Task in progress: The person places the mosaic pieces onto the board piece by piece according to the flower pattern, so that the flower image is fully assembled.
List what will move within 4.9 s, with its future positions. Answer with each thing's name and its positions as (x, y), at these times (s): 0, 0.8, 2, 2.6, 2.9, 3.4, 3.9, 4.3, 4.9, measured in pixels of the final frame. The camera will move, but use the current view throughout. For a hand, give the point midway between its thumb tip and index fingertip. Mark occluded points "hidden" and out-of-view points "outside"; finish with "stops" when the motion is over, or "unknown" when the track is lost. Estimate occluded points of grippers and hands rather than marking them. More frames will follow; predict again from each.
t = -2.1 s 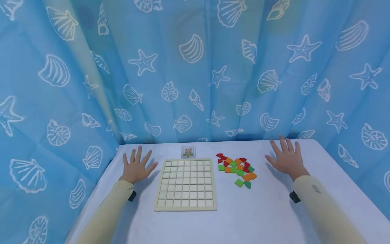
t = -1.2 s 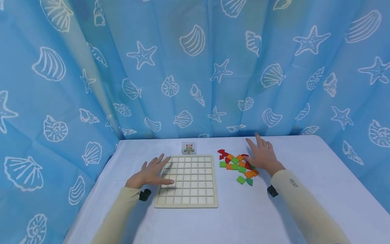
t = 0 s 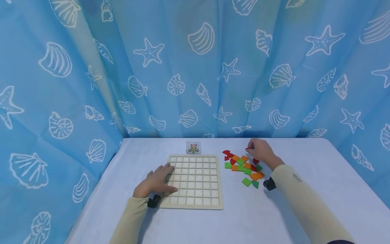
red quarter-circle tile: (248, 149) (217, 152) (199, 164) stops
right hand: (248, 149) (219, 147) (201, 160) (202, 162) (202, 162) (202, 163) (204, 158) (219, 150) (229, 151)

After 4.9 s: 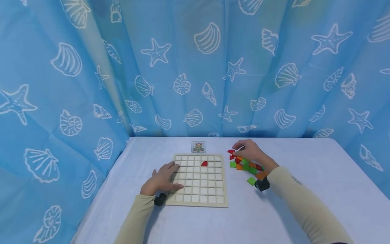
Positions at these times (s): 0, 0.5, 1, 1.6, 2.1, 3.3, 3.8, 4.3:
red triangle tile: (232, 158) (230, 156) (229, 155) (229, 153) (217, 147) (197, 161) stops
right hand: (234, 150) (230, 154) (229, 156) (228, 154) (217, 148) (199, 160) stops

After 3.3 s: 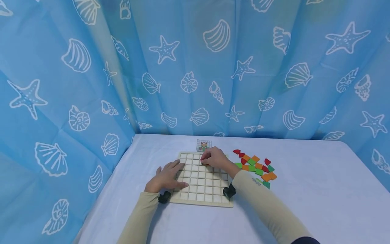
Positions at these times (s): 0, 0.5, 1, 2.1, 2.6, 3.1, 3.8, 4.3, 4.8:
right hand: (204, 160) (203, 161) (204, 160) (207, 156) (217, 149) (228, 146) (243, 148) (241, 148) (238, 150)

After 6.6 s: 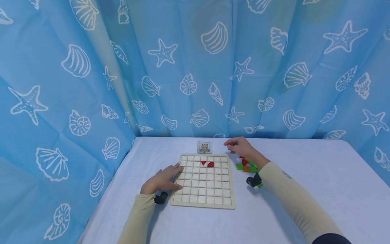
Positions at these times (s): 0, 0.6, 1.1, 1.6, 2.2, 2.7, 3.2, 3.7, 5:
red quarter-circle tile: (227, 144) (222, 148) (215, 148) (206, 149) (199, 156) (196, 162) stops
right hand: (228, 145) (221, 146) (214, 147) (208, 150) (200, 155) (197, 158) (197, 160) (197, 161) (204, 160)

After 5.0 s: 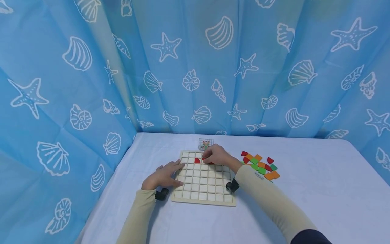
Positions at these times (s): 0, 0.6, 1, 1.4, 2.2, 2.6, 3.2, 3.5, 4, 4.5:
right hand: (205, 158) (209, 149) (225, 143) (244, 144) (266, 153) (270, 166) (271, 172) (274, 174) stops

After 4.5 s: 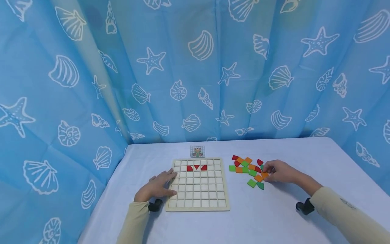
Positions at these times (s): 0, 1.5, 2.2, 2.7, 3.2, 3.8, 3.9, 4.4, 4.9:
orange square tile: (265, 175) (263, 153) (245, 150) (235, 150) (229, 151) (219, 154) (217, 153) (205, 157) (195, 164)
right hand: (263, 175) (260, 155) (242, 151) (234, 150) (228, 148) (218, 151) (216, 150) (205, 156) (197, 162)

